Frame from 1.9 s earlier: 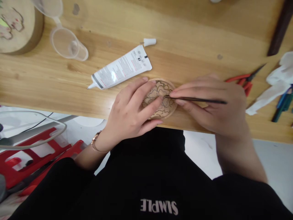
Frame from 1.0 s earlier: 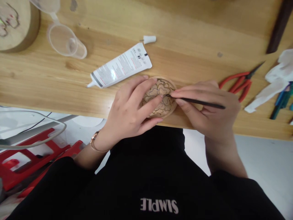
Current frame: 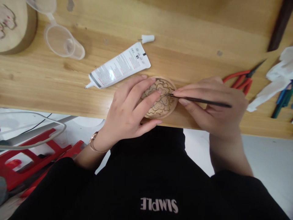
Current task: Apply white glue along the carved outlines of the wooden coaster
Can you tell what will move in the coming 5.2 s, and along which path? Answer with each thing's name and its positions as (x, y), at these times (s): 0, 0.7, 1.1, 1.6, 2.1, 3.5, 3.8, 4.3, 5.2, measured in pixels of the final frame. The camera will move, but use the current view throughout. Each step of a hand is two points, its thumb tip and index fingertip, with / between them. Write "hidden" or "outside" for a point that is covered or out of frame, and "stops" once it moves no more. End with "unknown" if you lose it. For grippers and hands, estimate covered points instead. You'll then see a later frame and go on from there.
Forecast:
black tweezers: (200, 100) (199, 100) (197, 99) (198, 97) (196, 96) (189, 110) (188, 111) (186, 113) (190, 112)
left hand: (164, 124)/(166, 95) (162, 121)/(166, 91) (159, 119)/(167, 91) (158, 120)/(165, 94) (161, 120)/(168, 101) (160, 119)/(168, 101) (160, 119)/(170, 100) (159, 118)/(169, 100) (159, 119)/(168, 101)
right hand: (178, 101)/(174, 99) (178, 101)/(172, 101) (177, 100)/(172, 102) (177, 99)/(171, 103) (177, 98)/(169, 102) (173, 105)/(169, 101) (173, 105)/(169, 103) (173, 105)/(170, 103) (175, 106)/(172, 103)

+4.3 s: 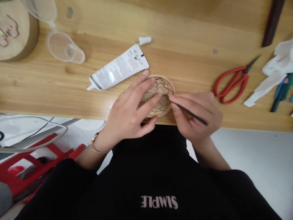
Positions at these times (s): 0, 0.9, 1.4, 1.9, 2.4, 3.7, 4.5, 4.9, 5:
black tweezers: (185, 110) (189, 110) (193, 106) (194, 101) (195, 103) (194, 103) (193, 106) (189, 110) (190, 109)

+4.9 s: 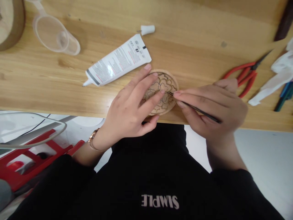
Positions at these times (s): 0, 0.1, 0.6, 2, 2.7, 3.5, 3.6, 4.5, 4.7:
black tweezers: (195, 108) (195, 108) (197, 106) (199, 101) (202, 99) (218, 93) (225, 91) (216, 116) (220, 115)
round wooden coaster with flower outline: (161, 92) (161, 92) (161, 92) (161, 92) (161, 92) (160, 93) (160, 93) (166, 99) (167, 99)
left hand: (159, 115)/(169, 96) (160, 115)/(168, 96) (161, 117)/(172, 96) (159, 115)/(171, 96) (160, 115)/(170, 97) (160, 116)/(168, 99) (159, 117)/(169, 98) (169, 117)/(174, 95) (170, 117)/(172, 94)
right hand: (178, 99)/(174, 100) (178, 100)/(176, 100) (180, 101)/(176, 100) (181, 98)/(178, 98) (182, 97)/(178, 97) (191, 97)/(184, 98) (192, 95)/(187, 94) (199, 110)/(206, 101) (207, 108)/(213, 98)

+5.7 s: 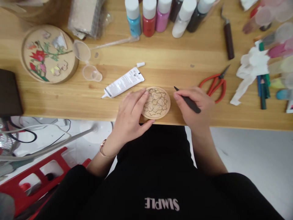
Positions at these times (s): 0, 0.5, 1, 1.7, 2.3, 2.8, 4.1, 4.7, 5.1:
black tweezers: (188, 101) (190, 99) (189, 98) (189, 98) (188, 99) (184, 95) (180, 93) (180, 93) (191, 91)
round wooden coaster with flower outline: (156, 103) (161, 106) stops
left hand: (158, 121)/(153, 93) (164, 131)/(162, 104) (166, 127)/(162, 103) (165, 129)/(160, 108) (165, 130)/(161, 107) (166, 128)/(159, 100) (164, 125)/(161, 103) stops
right hand: (177, 95)/(173, 95) (177, 94)/(175, 94) (177, 93)/(174, 93) (177, 93)/(175, 94) (176, 95)/(172, 94) (171, 94)/(168, 94) (169, 92)/(165, 94) (168, 92)/(165, 94) (177, 91)/(171, 81)

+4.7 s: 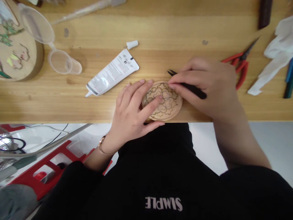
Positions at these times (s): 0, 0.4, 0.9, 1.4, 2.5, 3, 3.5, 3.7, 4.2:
black tweezers: (188, 86) (206, 85) (191, 95) (193, 90) (191, 79) (191, 77) (191, 77) (199, 77) (193, 94)
right hand: (172, 85)/(167, 87) (185, 84)/(177, 70) (176, 98)/(169, 97) (179, 94)/(169, 96) (178, 87)/(170, 90) (177, 88)/(172, 90) (177, 89)/(171, 90) (180, 86)/(174, 86) (176, 97)/(169, 95)

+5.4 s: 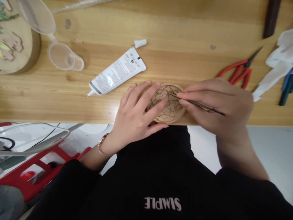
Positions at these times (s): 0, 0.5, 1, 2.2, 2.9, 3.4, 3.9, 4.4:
black tweezers: (198, 104) (196, 107) (195, 107) (183, 112) (183, 116) (183, 116) (186, 114) (186, 113)
left hand: (169, 127)/(167, 101) (170, 128)/(169, 100) (169, 129)/(168, 101) (167, 121)/(167, 101) stops
right hand: (182, 101)/(178, 101) (181, 101)/(175, 101) (181, 101)/(175, 101) (175, 99)/(169, 107) (176, 106)/(172, 105) (174, 106)/(172, 103) (176, 105)/(172, 102) (177, 104)/(172, 102)

